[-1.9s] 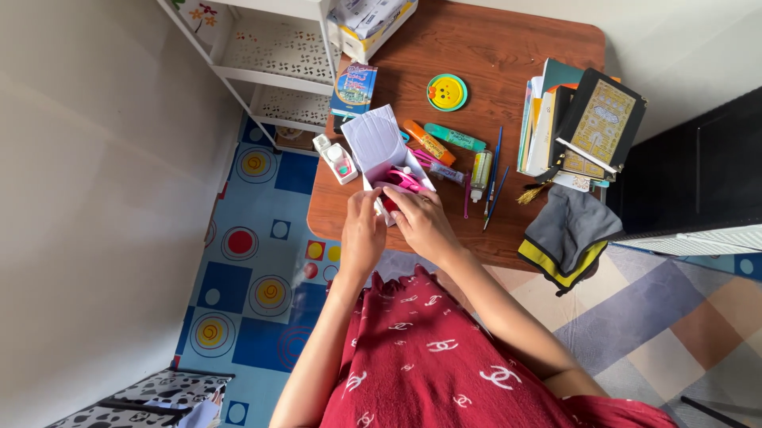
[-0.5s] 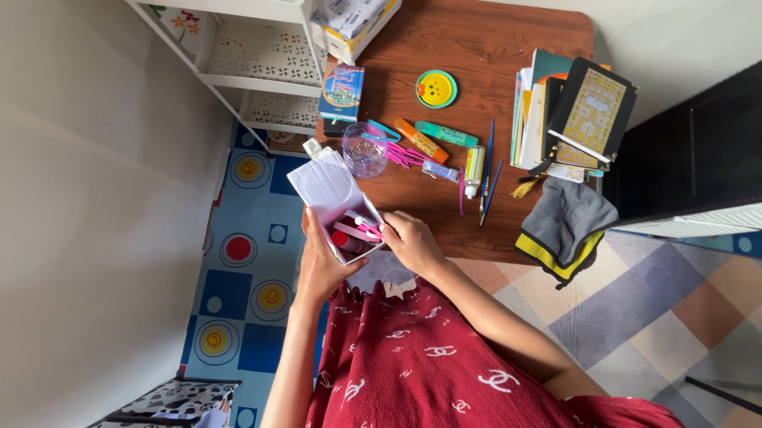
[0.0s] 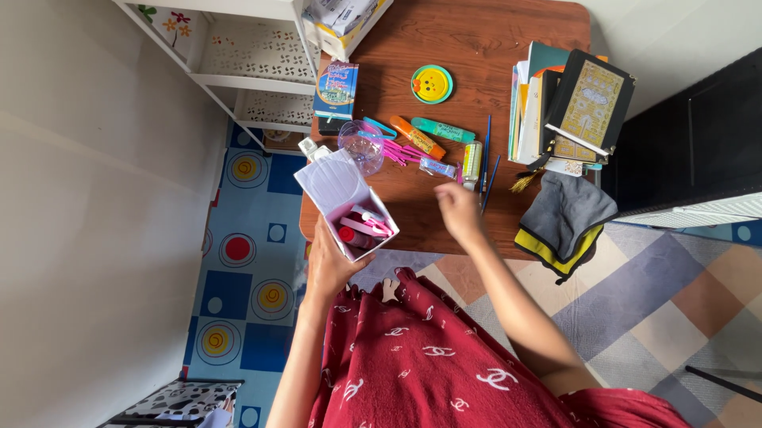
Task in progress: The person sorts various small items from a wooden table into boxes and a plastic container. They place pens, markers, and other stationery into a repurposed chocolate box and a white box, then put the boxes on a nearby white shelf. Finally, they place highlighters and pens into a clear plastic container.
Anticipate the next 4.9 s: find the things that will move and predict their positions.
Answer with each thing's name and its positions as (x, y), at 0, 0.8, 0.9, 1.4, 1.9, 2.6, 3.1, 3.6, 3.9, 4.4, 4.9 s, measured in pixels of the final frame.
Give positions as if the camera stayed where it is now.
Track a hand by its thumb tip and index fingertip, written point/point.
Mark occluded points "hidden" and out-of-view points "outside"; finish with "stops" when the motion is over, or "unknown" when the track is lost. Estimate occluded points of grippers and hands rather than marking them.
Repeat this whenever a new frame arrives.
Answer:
white cardboard box: (356, 218) (385, 208) (384, 207) (386, 205) (383, 200) (379, 189) (384, 181) (386, 164) stops
small yellow bottle with white cap: (472, 163) (471, 158) (465, 158) (455, 149) (403, 223) (392, 209) (387, 202) stops
round yellow and teal case: (432, 84) (432, 84) (432, 84) (432, 84) (432, 84) (432, 84) (432, 84) (432, 84) (434, 94) (440, 115) (442, 113)
left hand: (379, 257)/(326, 202) (402, 252)/(359, 195) (403, 251)/(359, 194) (404, 246)/(360, 189) (407, 247)/(362, 186) (403, 242)/(363, 190) (405, 221)/(362, 168) (411, 205)/(362, 157) stops
right hand: (442, 193)/(435, 190) (461, 179)/(477, 177) (454, 179)/(469, 182) (474, 163)/(473, 157) (413, 225)/(402, 211) (381, 228)/(379, 224) (434, 158)/(426, 152) (433, 110)/(430, 96) (438, 122)/(432, 113) (435, 124)/(464, 92) (446, 117)/(449, 101)

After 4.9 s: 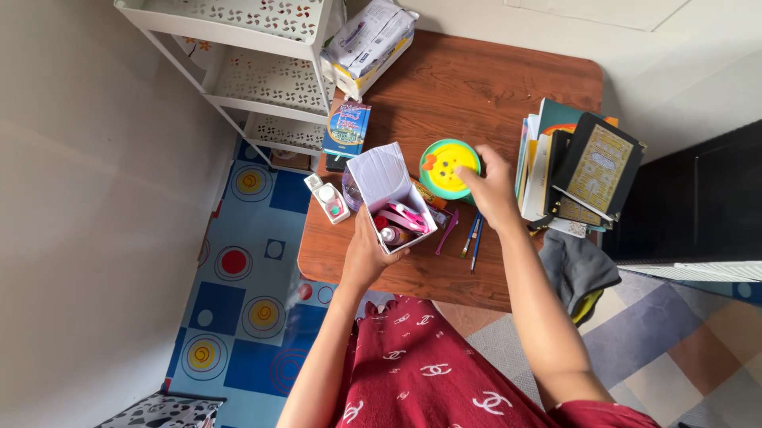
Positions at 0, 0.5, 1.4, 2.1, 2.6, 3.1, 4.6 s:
white cardboard box: (394, 208) (387, 211) (356, 245) (160, 296) (115, 222) (108, 120) outside
round yellow and teal case: (450, 169) (394, 217) (365, 244) (365, 244) hidden hidden hidden
left hand: (415, 254)/(371, 200) (415, 261)/(373, 205) (372, 290)/(329, 216) (159, 338)/(111, 260) (138, 254)/(101, 191) (126, 161)/(99, 104) (174, 10)/outside
right hand: (454, 174)/(458, 157) (405, 220)/(395, 214) (390, 247)/(392, 201) (212, 326)/(209, 248) (136, 186)/(129, 169) (147, 123)/(139, 113) (200, 20)/outside

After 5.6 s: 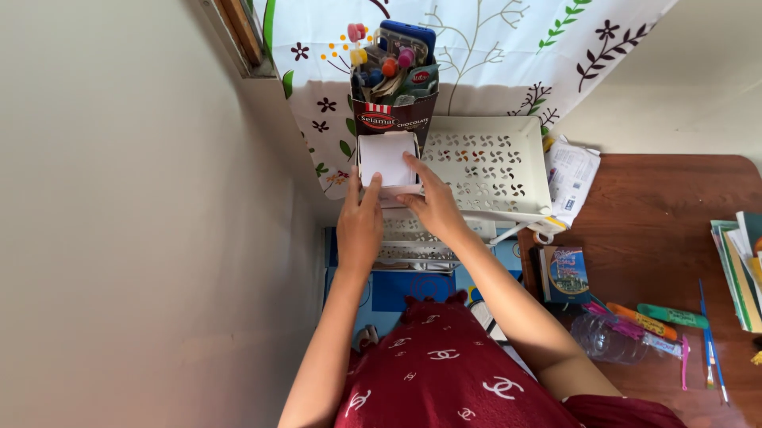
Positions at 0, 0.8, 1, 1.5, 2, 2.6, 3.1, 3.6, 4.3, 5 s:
clear plastic cup: (607, 336) (607, 336) (607, 336) (607, 336) (607, 336) (607, 336) (607, 336) (607, 336) (637, 374) (653, 391)
orange highlighter: (642, 320) (642, 320) (642, 320) (642, 320) (642, 320) (642, 320) (642, 320) (642, 320) (642, 320) (719, 335)
left hand: (373, 202)/(376, 173) (369, 204)/(373, 173) (374, 211)/(371, 169) (400, 264)/(381, 222) (515, 377)/(520, 357) outside/(536, 427) outside outside/(624, 396) (677, 423)/(665, 417) outside/(672, 390)
right hand: (396, 193)/(408, 150) (404, 195)/(402, 164) (403, 198)/(429, 155) (439, 255)/(462, 215) (502, 365)/(498, 361) outside/(535, 427) (605, 423)/(598, 400) (678, 398)/(685, 371) (711, 368)/(706, 347) (742, 349)/(746, 341)

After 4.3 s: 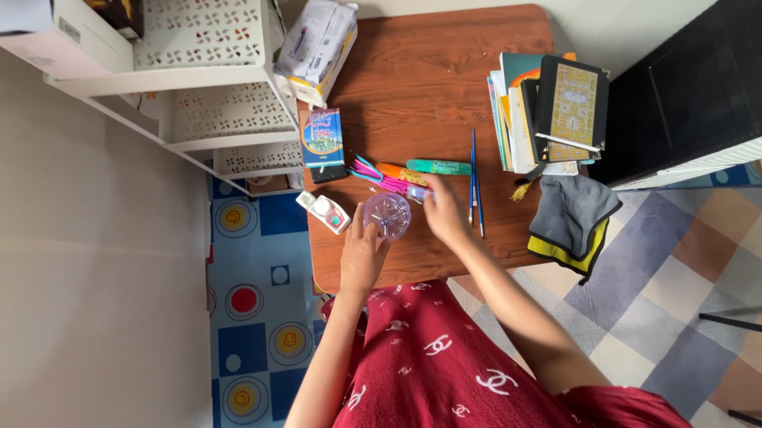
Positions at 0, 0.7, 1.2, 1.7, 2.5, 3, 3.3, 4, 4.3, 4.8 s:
clear plastic cup: (387, 216) (402, 229) (417, 238) (421, 232) (423, 237) (421, 237) (416, 239) (417, 243) (414, 248) (408, 244)
orange highlighter: (402, 174) (442, 168) (440, 234) (419, 231) (414, 225) (407, 218) (405, 216) (402, 227) (401, 234) (390, 238)
green highlighter: (438, 166) (438, 166) (438, 166) (438, 166) (475, 167) (433, 224) (425, 232) (417, 223) (406, 223) (396, 227)
blue paintbrush with white tip: (480, 206) (480, 206) (480, 206) (480, 206) (480, 206) (480, 206) (480, 206) (480, 206) (480, 206) (473, 186)
left hand: (389, 241)/(378, 237) (408, 257)/(377, 213) (433, 269)/(400, 224) (440, 257)/(399, 221) (419, 230)/(413, 218) (414, 222)/(403, 213) (412, 220)/(401, 220) (418, 233)/(401, 211) (418, 233)/(405, 224) (408, 235)/(392, 227)
right hand: (425, 194)/(418, 176) (459, 176)/(465, 170) (436, 232)/(439, 221) (466, 178)/(454, 170) (495, 168)/(498, 162) (441, 215)/(427, 204) (423, 223)/(417, 201) (420, 220)/(417, 210) (420, 222)/(415, 210) (474, 216)/(481, 209)

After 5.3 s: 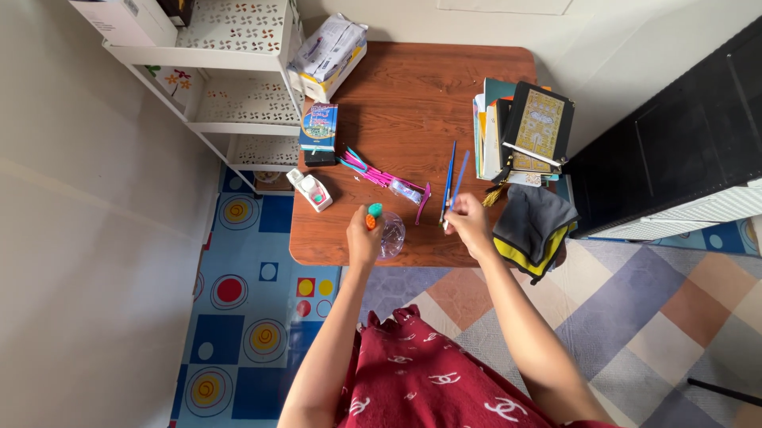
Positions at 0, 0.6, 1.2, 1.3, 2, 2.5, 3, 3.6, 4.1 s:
blue paintbrush with white tip: (457, 187) (393, 202) hidden hidden hidden (371, 200) (370, 191) (373, 187) hidden
blue paintbrush: (448, 188) (448, 188) (448, 188) (448, 188) (448, 188) (448, 188) (442, 174) (419, 163) (380, 204)
right hand: (446, 215)/(448, 205) (398, 218)/(399, 216) (401, 204)/(391, 201) (396, 202)/(388, 191) (390, 206)/(389, 205) (407, 194)/(402, 187) (444, 209)/(449, 206) (409, 201)/(411, 190) (390, 220)/(390, 214)

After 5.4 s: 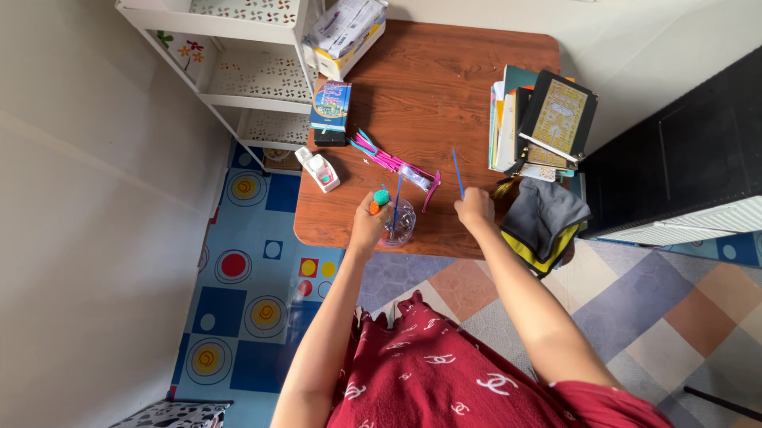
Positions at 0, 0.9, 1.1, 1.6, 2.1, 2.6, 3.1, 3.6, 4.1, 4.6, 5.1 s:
clear plastic cup: (398, 224) (397, 234) (399, 234) (394, 234) (392, 229) (392, 226) (378, 222) (362, 213) (365, 213) (367, 220) (370, 214)
orange highlighter: (374, 208) (377, 213) (381, 213) (373, 211) (366, 214) (366, 214) (354, 211) (338, 205) (342, 203) stops
green highlighter: (382, 197) (385, 202) (389, 204) (382, 202) (375, 205) (373, 205) (359, 200) (344, 193) (347, 192) stops
blue paintbrush: (396, 204) (396, 204) (400, 209) (387, 195) (382, 201) (382, 202) (368, 197) (352, 190) (357, 189) (358, 193) (357, 187)
thin blue paintbrush: (458, 174) (399, 193) (403, 199) (387, 194) (377, 194) (376, 190) (356, 186) (336, 172) (341, 171) (345, 181) (343, 174)
small clear lilac packet: (416, 177) (416, 177) (416, 177) (416, 177) (407, 175) (448, 175) stops
light blue plastic sticks: (364, 143) (364, 143) (364, 143) (364, 143) (364, 143) (364, 143) (364, 143) (355, 141) (380, 148) (373, 200) (369, 200)
left hand: (392, 203)/(389, 201) (394, 209)/(392, 206) (397, 209)/(395, 205) (396, 202)/(385, 195) (389, 210)/(382, 208) (388, 208)/(379, 206) (371, 203)/(361, 198) (355, 195)/(345, 190) (361, 193)/(350, 192) stops
right hand: (461, 202)/(464, 201) (404, 217)/(409, 211) (401, 211)/(404, 192) (399, 206)/(389, 196) (414, 192)/(403, 184) (445, 202)/(445, 189) (404, 191)/(394, 180) (370, 169)/(364, 160) (392, 155)/(387, 154) (379, 195)/(370, 196) (406, 179)/(399, 170)

